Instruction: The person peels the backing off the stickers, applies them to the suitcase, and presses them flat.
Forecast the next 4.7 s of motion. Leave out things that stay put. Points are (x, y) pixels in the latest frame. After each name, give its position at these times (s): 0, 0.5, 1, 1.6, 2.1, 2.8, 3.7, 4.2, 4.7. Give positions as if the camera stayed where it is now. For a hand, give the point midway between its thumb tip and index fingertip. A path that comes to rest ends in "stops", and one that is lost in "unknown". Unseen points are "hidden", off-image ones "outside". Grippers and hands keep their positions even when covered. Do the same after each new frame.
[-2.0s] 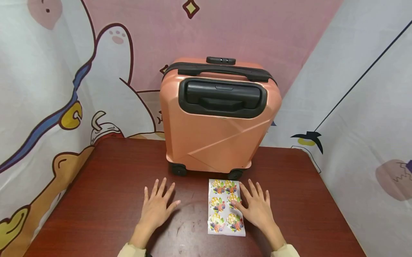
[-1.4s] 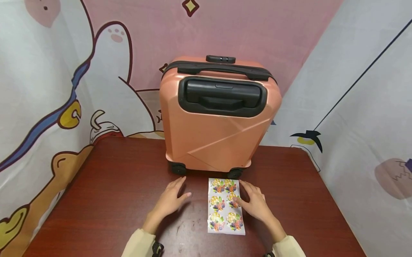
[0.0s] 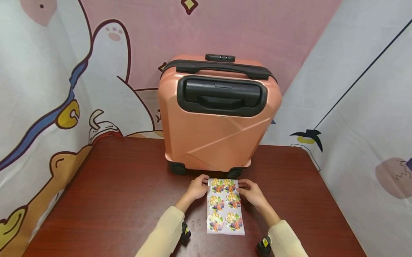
right hand: (243, 186) (243, 187) (244, 185) (244, 184) (246, 182) (230, 183) (229, 185) (228, 187) (228, 190)

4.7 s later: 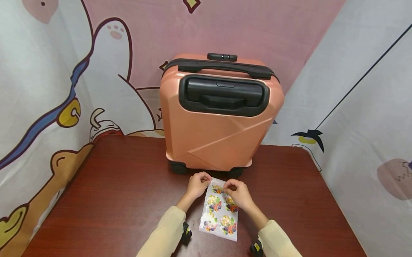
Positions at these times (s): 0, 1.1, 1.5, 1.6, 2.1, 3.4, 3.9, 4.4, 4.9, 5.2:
colorful fruit sticker: (218, 189) (216, 187) (214, 185) (212, 183) (205, 166) (188, 130) (185, 124) stops
left hand: (215, 181) (214, 184) (211, 183) (211, 181) (202, 164) (186, 128) (184, 122) (183, 120) stops
right hand: (229, 190) (227, 186) (225, 185) (225, 184) (216, 168) (197, 131) (195, 124) stops

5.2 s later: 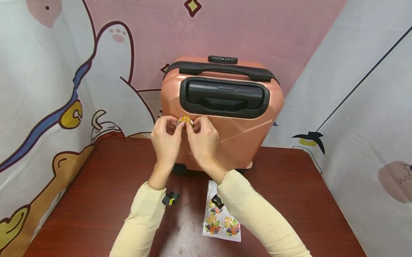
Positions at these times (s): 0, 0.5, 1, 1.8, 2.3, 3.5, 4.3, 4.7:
right hand: (195, 123) (200, 125) (206, 126) (192, 134) (190, 134) (192, 133) (198, 126) (201, 128)

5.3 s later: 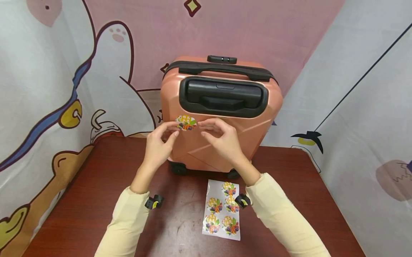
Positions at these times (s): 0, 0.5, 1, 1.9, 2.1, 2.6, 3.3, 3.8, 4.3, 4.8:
left hand: (183, 128) (184, 133) (194, 148) (208, 182) (210, 184) (213, 185) (213, 184) (213, 183) (213, 184) (213, 180)
right hand: (205, 129) (210, 136) (217, 152) (239, 183) (242, 187) (245, 191) (243, 190) (243, 188) stops

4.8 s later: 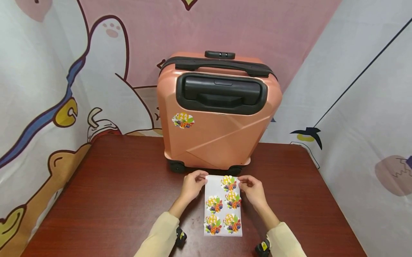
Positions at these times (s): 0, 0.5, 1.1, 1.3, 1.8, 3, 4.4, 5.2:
colorful fruit sticker: (229, 183) (230, 182) (230, 183) (230, 183) (230, 184) (230, 185) (225, 181) (220, 175)
right hand: (243, 182) (243, 181) (239, 178) (239, 178) (239, 180) (241, 185) (236, 181) (230, 172)

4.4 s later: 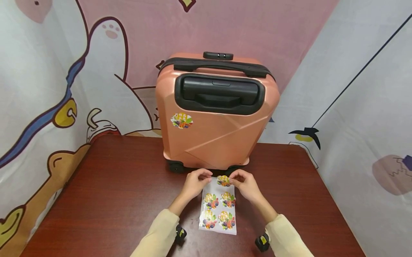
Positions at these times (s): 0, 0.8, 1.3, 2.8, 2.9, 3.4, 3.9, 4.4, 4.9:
colorful fruit sticker: (224, 181) (219, 174) (216, 166) (208, 138) (208, 137) (208, 131) (208, 126) (208, 123) (207, 122)
left hand: (217, 177) (216, 173) (213, 164) (207, 137) (207, 136) (206, 130) (206, 126) (206, 123) (205, 122)
right hand: (234, 181) (229, 172) (226, 166) (216, 139) (216, 137) (216, 132) (215, 128) (216, 124) (216, 123)

